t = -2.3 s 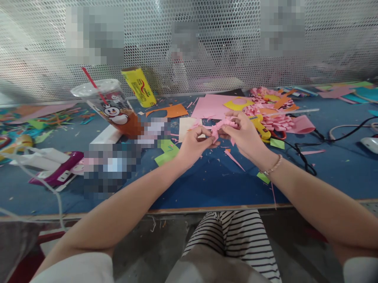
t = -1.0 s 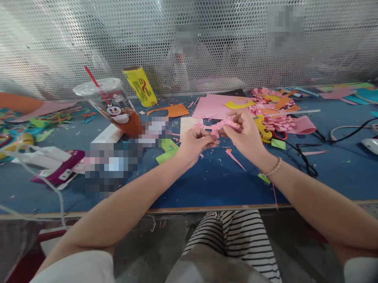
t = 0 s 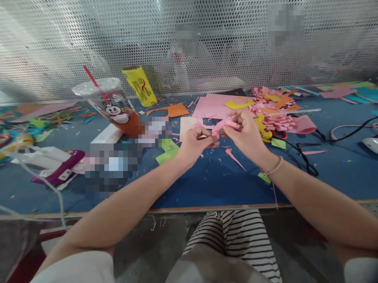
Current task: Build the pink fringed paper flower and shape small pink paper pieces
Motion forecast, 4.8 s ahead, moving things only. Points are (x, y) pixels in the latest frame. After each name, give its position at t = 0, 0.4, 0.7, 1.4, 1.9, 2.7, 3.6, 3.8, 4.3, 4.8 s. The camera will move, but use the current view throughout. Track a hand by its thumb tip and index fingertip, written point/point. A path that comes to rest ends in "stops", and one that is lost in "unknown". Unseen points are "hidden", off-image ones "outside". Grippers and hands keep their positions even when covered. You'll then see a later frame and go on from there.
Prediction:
left hand: (220, 137)/(212, 139) (219, 137)/(212, 138) (218, 137)/(212, 138) (218, 135)/(214, 136) (217, 135)/(213, 135) (216, 134)/(213, 135) (209, 130)/(204, 129) (207, 128)/(204, 128) (205, 126)/(203, 129) (204, 125)/(203, 128)
right hand: (226, 129)/(229, 118) (225, 128)/(229, 118) (224, 127)/(229, 117) (225, 128)/(228, 118) (224, 127)/(228, 118) (224, 127)/(229, 118) (225, 123)/(226, 123) stops

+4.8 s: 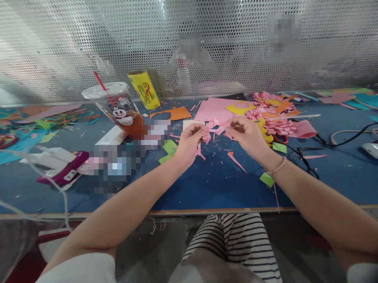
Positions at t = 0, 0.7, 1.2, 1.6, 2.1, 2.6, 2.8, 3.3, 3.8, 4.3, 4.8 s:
large pink paper cutout: (217, 127) (220, 127) (221, 126) (220, 127) (220, 130) (222, 132) (221, 133) (222, 132) stops
left hand: (208, 128)/(206, 131) (206, 128)/(207, 131) (209, 129)/(208, 128) (214, 136)/(205, 129) (216, 136)/(210, 128) (218, 139)/(213, 141) (219, 139)/(214, 140) (222, 141)/(218, 141) (224, 141)/(223, 139) (223, 141)/(221, 139) (217, 135)/(213, 134)
right hand: (226, 129)/(227, 127) (228, 128)/(228, 126) (230, 126)/(231, 125) (229, 127)/(230, 126) (226, 129)/(228, 122) (221, 135)/(222, 133) (221, 135)/(223, 136) (221, 136)/(225, 138) (224, 135)/(227, 137) (224, 134)/(227, 136) (233, 122)/(227, 117)

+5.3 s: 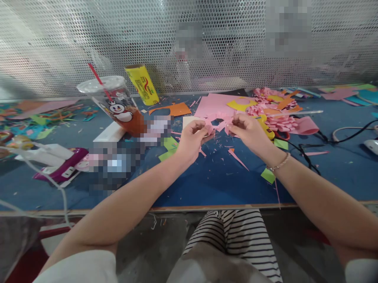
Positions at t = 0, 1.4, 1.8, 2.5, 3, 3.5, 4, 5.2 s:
left hand: (211, 127)/(207, 127) (202, 126)/(201, 123) (199, 121)/(195, 122) (211, 126)/(211, 126) (208, 134)/(227, 124) (216, 149)/(226, 135) (216, 154)/(233, 144) unknown
right hand: (227, 126)/(231, 127) (227, 134)/(227, 129) (230, 140)/(226, 135) (231, 128)/(228, 127) (228, 137)/(223, 131) (219, 148)/(214, 148) (219, 151)/(215, 153) (224, 152)/(217, 153)

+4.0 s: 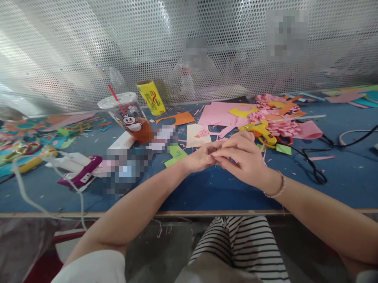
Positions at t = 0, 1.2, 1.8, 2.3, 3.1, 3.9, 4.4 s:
right hand: (218, 157)/(215, 158) (224, 158)/(218, 159) (223, 160)/(218, 158) (225, 156)/(221, 156) (233, 135)/(233, 137) (231, 143)/(227, 146) (230, 138)/(227, 143)

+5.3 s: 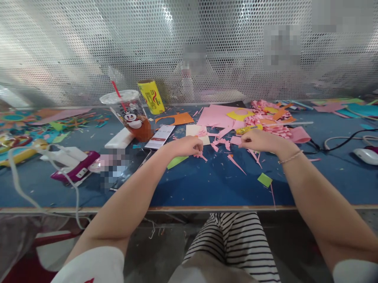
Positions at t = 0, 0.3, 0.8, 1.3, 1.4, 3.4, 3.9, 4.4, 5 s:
small pink fringed paper piece: (201, 132) (201, 132) (201, 132) (207, 128) (207, 128) (201, 132) (198, 131) (202, 130) (211, 140)
left hand: (198, 153)/(201, 155) (196, 158)/(200, 156) (199, 146)/(201, 147) (206, 131)/(206, 128) (206, 131)/(206, 128) (200, 136)/(201, 137) (196, 121)/(193, 124) (200, 124)/(199, 126) (209, 128)/(206, 130)
right hand: (240, 146)/(252, 147) (242, 147)/(241, 150) (246, 140)/(256, 145) (253, 140)/(261, 137) (253, 140)/(261, 137) unknown

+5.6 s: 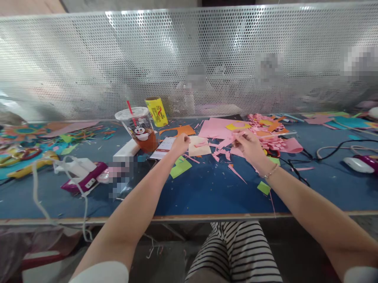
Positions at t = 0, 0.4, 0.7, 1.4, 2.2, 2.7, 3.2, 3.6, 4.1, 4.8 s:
small pink fringed paper piece: (237, 138) (308, 105) (249, 129) (220, 151) (221, 149) (219, 149) stops
left hand: (188, 141)/(188, 142) (187, 143)/(188, 144) (192, 143)/(193, 147) (222, 161)/(217, 160) (220, 148)/(220, 151) (218, 150)/(215, 148) (220, 148)/(220, 147) stops
right hand: (236, 135)/(234, 135) (313, 106)/(310, 101) (239, 132)/(237, 131) (218, 151)/(218, 148) (223, 150)/(220, 150) (224, 148)/(222, 145) (223, 147)/(225, 146) (221, 149)/(224, 149) stops

